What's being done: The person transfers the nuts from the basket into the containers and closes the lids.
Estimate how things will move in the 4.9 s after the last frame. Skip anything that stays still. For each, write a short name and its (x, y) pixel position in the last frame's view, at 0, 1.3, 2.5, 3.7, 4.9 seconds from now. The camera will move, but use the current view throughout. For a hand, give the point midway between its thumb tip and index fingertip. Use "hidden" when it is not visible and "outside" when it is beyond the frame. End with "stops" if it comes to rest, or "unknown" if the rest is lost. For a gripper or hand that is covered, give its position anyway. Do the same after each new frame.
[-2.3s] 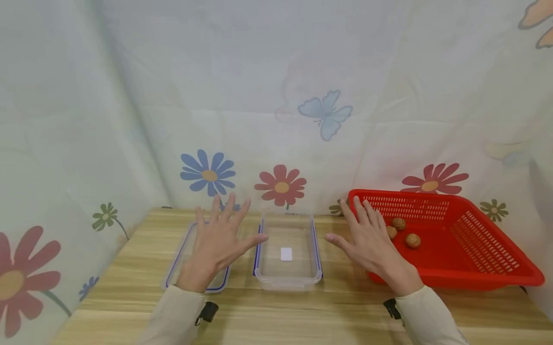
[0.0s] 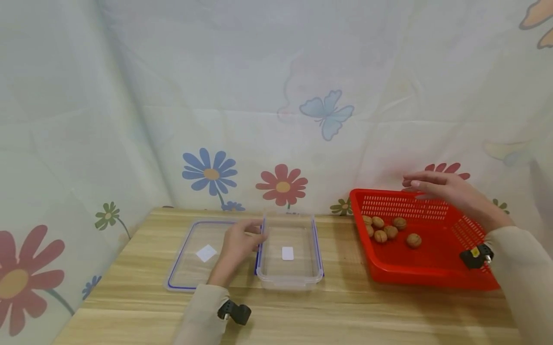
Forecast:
brown walnut: (414, 240) (414, 240) (411, 239) (393, 201) (339, 205)
right hand: (400, 183) (403, 224) (401, 235) (386, 197) (337, 201)

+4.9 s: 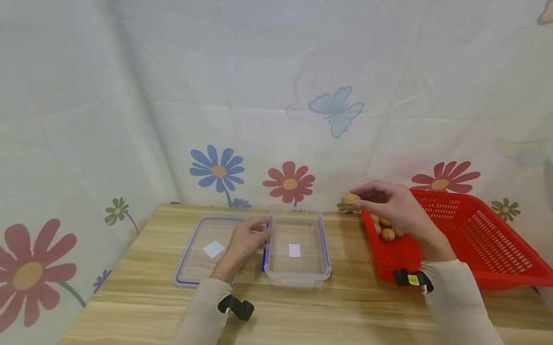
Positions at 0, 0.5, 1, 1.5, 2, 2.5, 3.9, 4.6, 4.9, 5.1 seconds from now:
brown walnut: (351, 201) (333, 211) (313, 223) (296, 239) (285, 254) (280, 264) (279, 270) stops
right hand: (346, 199) (329, 208) (309, 220) (291, 235) (279, 250) (273, 261) (274, 266) (288, 237) (298, 223) (312, 213)

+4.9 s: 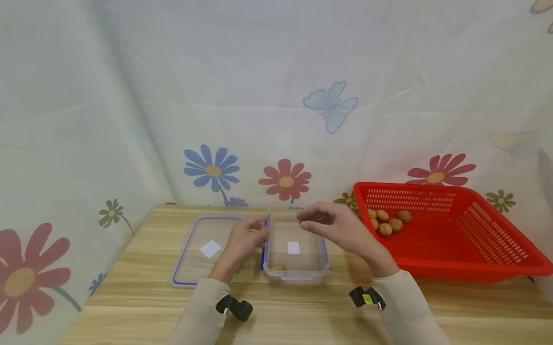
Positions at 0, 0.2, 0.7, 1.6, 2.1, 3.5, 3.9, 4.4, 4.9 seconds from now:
brown walnut: (404, 217) (404, 217) (404, 217) (404, 217) (404, 217) (404, 217) (403, 220) (403, 214) (399, 197)
right hand: (294, 220) (308, 209) (345, 190) (396, 171) (394, 187) (395, 214) (396, 217) (393, 211) (388, 194)

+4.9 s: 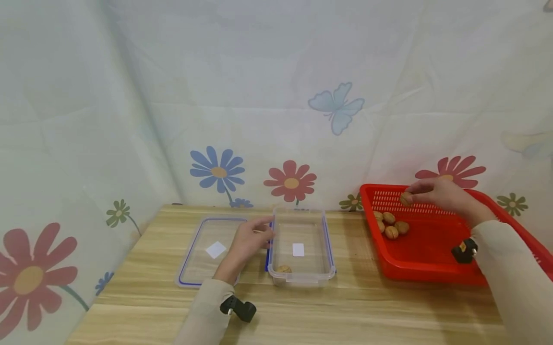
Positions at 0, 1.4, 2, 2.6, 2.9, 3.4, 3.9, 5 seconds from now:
brown walnut: (407, 198) (376, 193) (348, 215) (327, 232) (315, 243) (304, 257) (297, 265) (296, 270)
right hand: (395, 196) (371, 192) (344, 213) (322, 229) (310, 241) (298, 253) (291, 262) (291, 267)

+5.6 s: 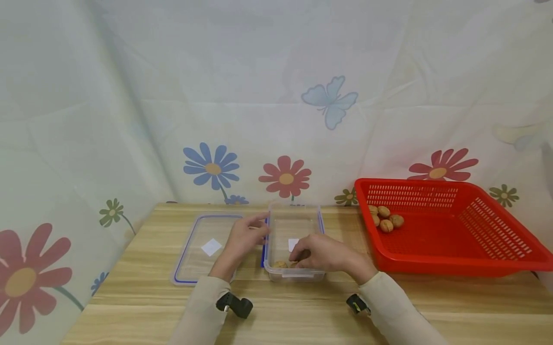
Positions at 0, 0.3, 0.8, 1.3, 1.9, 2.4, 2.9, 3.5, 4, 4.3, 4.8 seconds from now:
right hand: (288, 264) (289, 260) (298, 247) (313, 228) (334, 209) (359, 187) (373, 179) (384, 192) (385, 205) (384, 211) (383, 219)

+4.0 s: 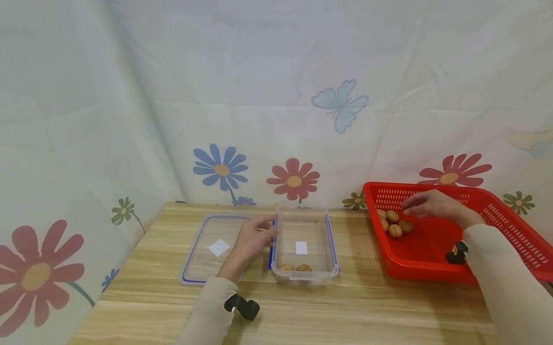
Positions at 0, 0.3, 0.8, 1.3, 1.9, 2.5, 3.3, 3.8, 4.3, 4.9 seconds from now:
brown walnut: (405, 226) (405, 226) (405, 226) (405, 225) (400, 204) (391, 187) (359, 200) (334, 228) (325, 246) (320, 259)
right hand: (395, 209) (393, 215) (393, 223) (394, 223) (391, 201) (382, 184) (352, 200) (328, 225) (317, 243) (313, 256)

